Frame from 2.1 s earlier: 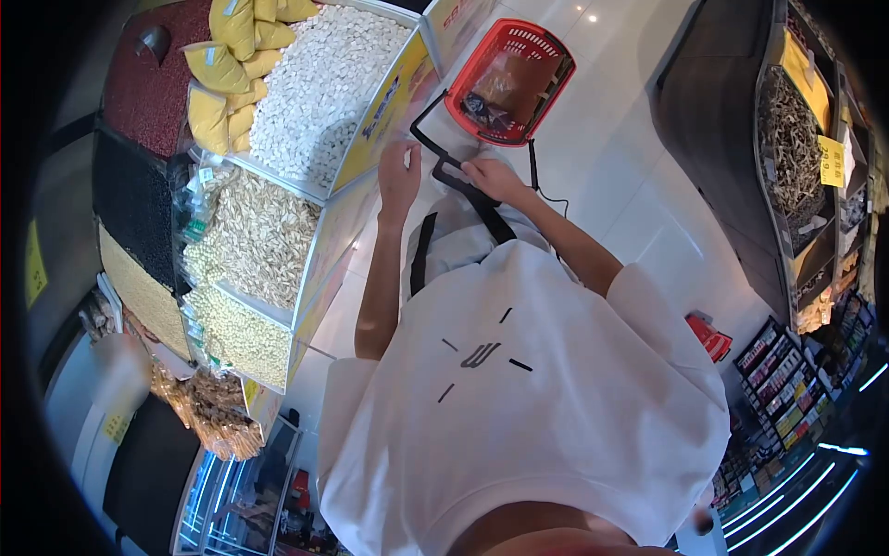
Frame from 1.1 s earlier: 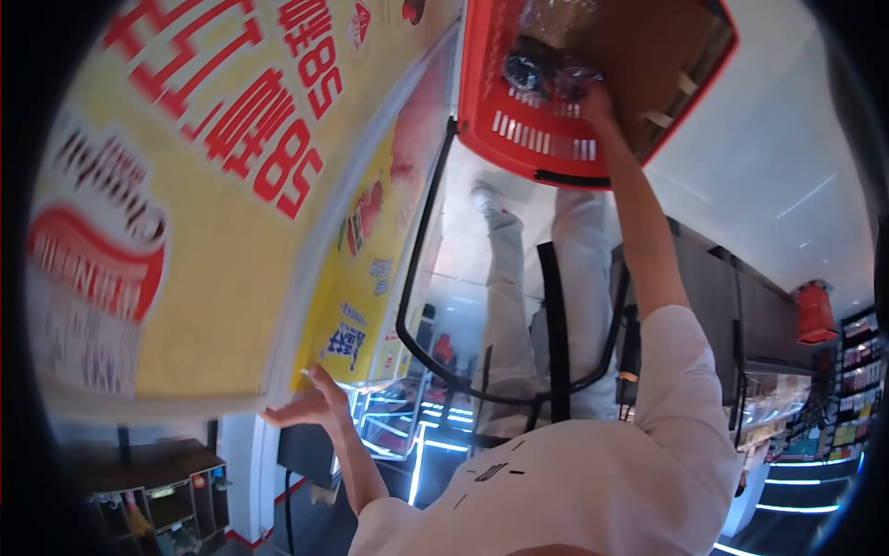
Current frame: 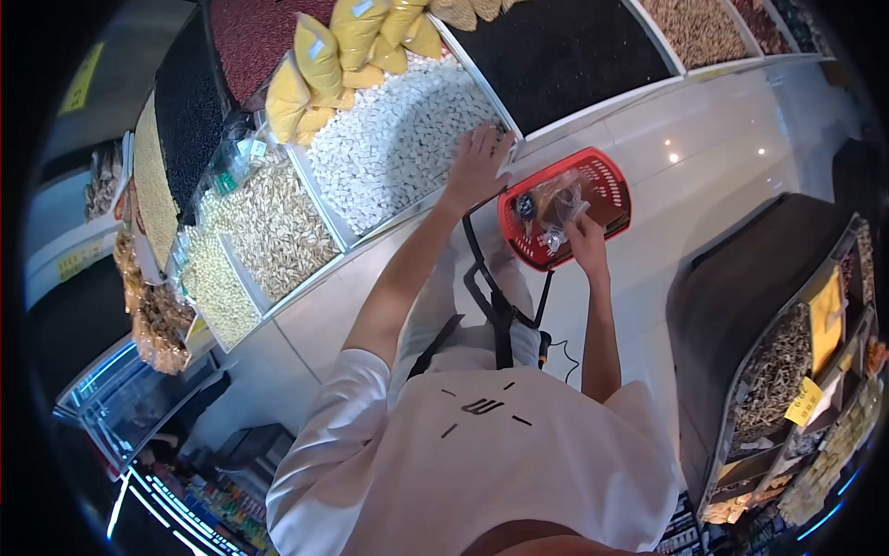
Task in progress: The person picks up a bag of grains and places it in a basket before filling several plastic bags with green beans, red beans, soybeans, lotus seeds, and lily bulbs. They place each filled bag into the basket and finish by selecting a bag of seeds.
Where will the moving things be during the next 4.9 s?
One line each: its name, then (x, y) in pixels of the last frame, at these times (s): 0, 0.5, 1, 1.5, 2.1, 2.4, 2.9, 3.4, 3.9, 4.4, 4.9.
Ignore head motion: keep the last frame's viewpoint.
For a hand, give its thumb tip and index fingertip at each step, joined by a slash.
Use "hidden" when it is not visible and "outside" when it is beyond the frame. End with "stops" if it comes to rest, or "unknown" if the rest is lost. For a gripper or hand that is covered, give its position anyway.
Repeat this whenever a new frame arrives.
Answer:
clear zip bag for red beans: (561, 211) (386, 212) (307, 184) (328, 147) stops
left hand: (509, 171)/(509, 136) (375, 226)/(358, 207) (284, 175)/(285, 174) (317, 143)/(322, 150) (315, 141)/(325, 146) (317, 142)/(325, 145) (315, 139)/(321, 142) (319, 145)/(323, 147) (323, 149)/(324, 153) (322, 151)/(325, 155) (319, 143)/(322, 149)
right hand: (568, 223)/(568, 224) (386, 178)/(384, 188) (304, 151)/(307, 160) (337, 148)/(338, 145) (332, 139)/(331, 143) (329, 139)/(331, 144) (323, 140)/(324, 141) (325, 136)/(327, 141) (329, 141)/(329, 146) stops

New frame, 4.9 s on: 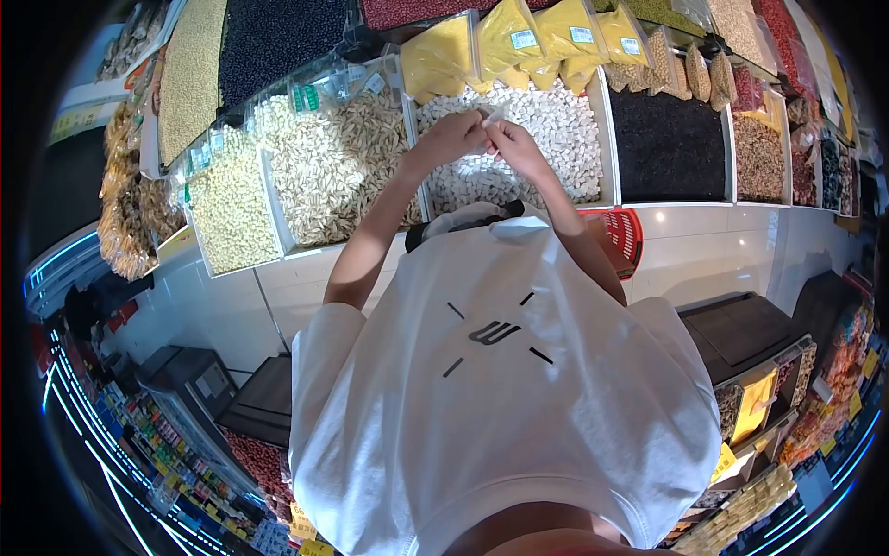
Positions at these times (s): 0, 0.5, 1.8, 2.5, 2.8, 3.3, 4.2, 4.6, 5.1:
clear zip bag for red beans: (482, 135) (473, 127) (499, 33) outside outside outside outside outside outside
left hand: (483, 130)/(477, 134) (444, 110)/(435, 110) (459, 40)/(453, 11) outside outside outside outside outside outside
right hand: (487, 127)/(487, 142) (501, 135)/(504, 152) (497, 76)/(487, 44) outside outside outside outside outside outside

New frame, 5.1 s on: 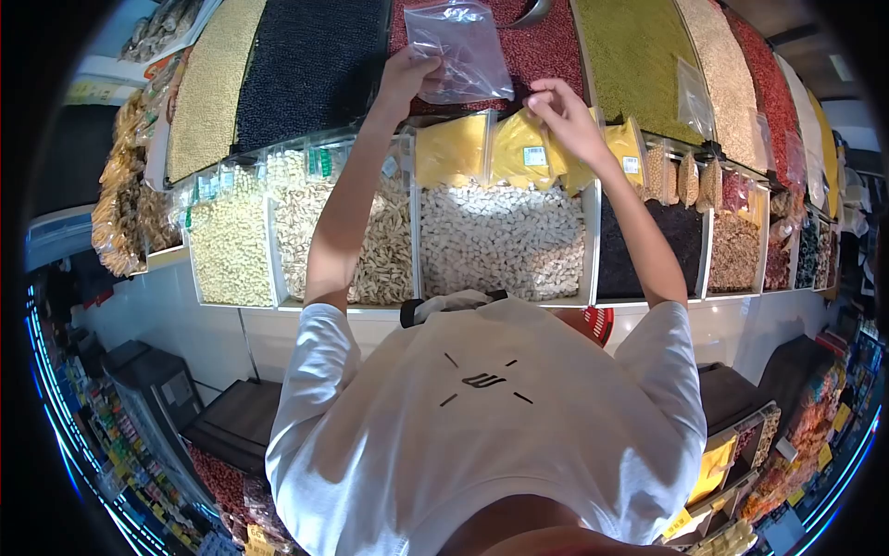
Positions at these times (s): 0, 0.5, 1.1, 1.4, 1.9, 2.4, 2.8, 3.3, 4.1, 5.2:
red shopping basket: (588, 325) (588, 325) (585, 337) (543, 355) (482, 370) (441, 347) (391, 352) (377, 369) (454, 323) (454, 323)
clear zip bag for red beans: (460, 53) (425, 64) stops
clear zip bag for black beans: hidden hidden hidden hidden hidden hidden (427, 306) (427, 306) (427, 306) (443, 336)
left hand: (438, 58)/(440, 54) (440, 130)/(428, 103) (437, 301)/(439, 285) (380, 348)/(378, 339) (340, 386)/(343, 386) (301, 348)/(304, 348) (274, 321)/(277, 321) (286, 340)/(289, 337) (366, 309)/(360, 303) (361, 307)/(358, 298)
right hand: (534, 102)/(532, 91) (578, 328)/(572, 333) (557, 354)/(541, 364) (545, 356)/(535, 364) (482, 367)/(485, 371) (417, 347)/(418, 347) (348, 351)/(364, 341) (315, 363)/(332, 358) (419, 333)/(419, 333) (433, 343)/(432, 345)

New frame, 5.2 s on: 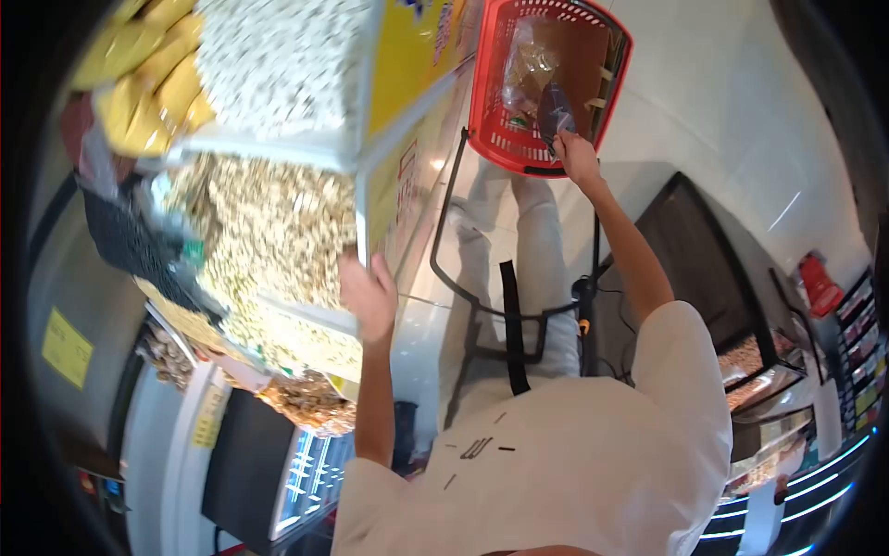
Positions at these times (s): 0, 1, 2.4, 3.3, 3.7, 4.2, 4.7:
clear zip bag for black beans: (554, 115) (267, 375) (270, 337) (265, 340) (265, 336) stops
left hand: (378, 255)/(363, 252) (296, 375)/(302, 369) (262, 356)/(266, 353) stops
right hand: (556, 137)/(561, 141) (250, 395)/(265, 401) (260, 348)/(262, 344) (260, 352)/(264, 350) stops

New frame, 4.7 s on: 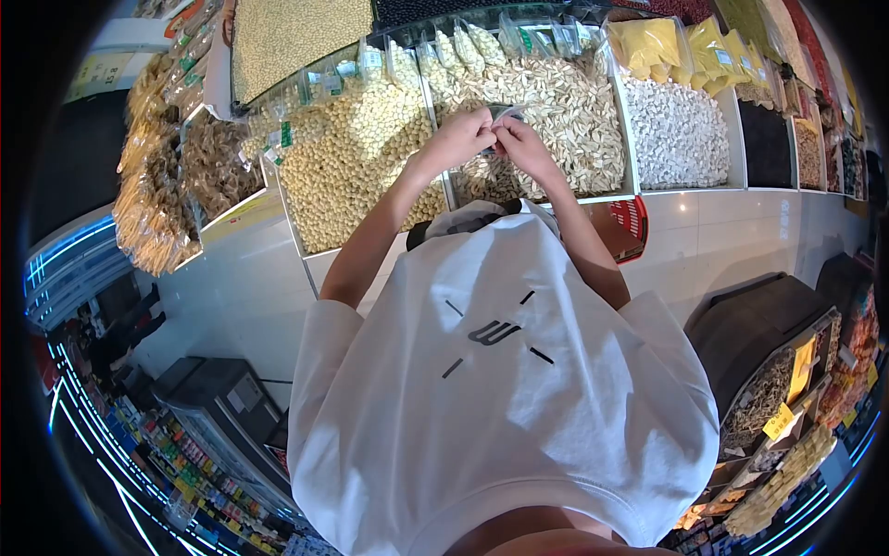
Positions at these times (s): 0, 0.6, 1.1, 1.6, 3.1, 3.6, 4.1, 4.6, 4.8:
clear zip bag for black beans: (501, 125) (494, 122) (490, 120) (494, 111) outside outside outside outside outside
left hand: (493, 132)/(483, 131) (477, 109)/(479, 117) (470, 127)/(466, 105) (454, 103)/(466, 80) outside outside outside outside outside
right hand: (495, 128)/(489, 136) (516, 125)/(512, 137) (511, 124)/(524, 129) (544, 114)/(551, 111) outside outside outside outside outside

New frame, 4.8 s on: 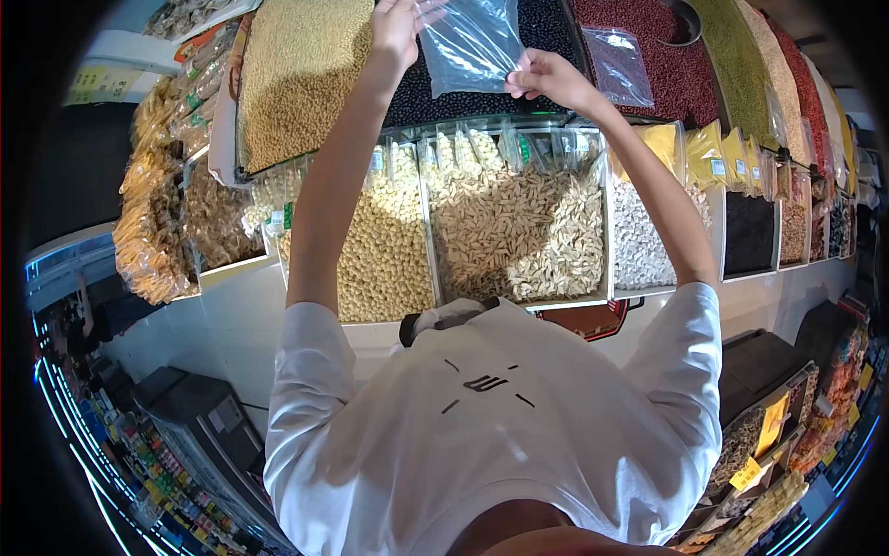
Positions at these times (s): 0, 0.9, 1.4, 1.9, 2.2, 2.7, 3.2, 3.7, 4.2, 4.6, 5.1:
red shopping basket: (585, 320) (585, 320) (585, 320) (585, 320) (585, 320) (577, 304) (588, 306) (611, 339) (536, 356) (525, 355) (484, 354)
clear zip bag for black beans: (472, 44) (438, 63) (438, 63) (438, 63) (438, 63) (438, 63) (438, 63) (438, 63) hidden hidden hidden
left hand: outside (398, 178)/(390, 162) (493, 319)/(486, 319) (543, 335)/(551, 327) (590, 318)/(611, 310) (595, 296)/(619, 291) (594, 295)/(621, 291) (599, 303)/(620, 295) (382, 390)/(377, 384) (367, 394)/(369, 394) (334, 363)/(335, 361)
right hand: (510, 76)/(519, 78) (598, 195)/(591, 192) (537, 379)/(533, 378) (538, 420)/(533, 422) (596, 360)/(592, 360) (627, 320)/(628, 319) (636, 312)/(634, 312) (605, 370)/(603, 369) (518, 368)/(521, 380) (484, 361)/(489, 373) (431, 367)/(440, 375)

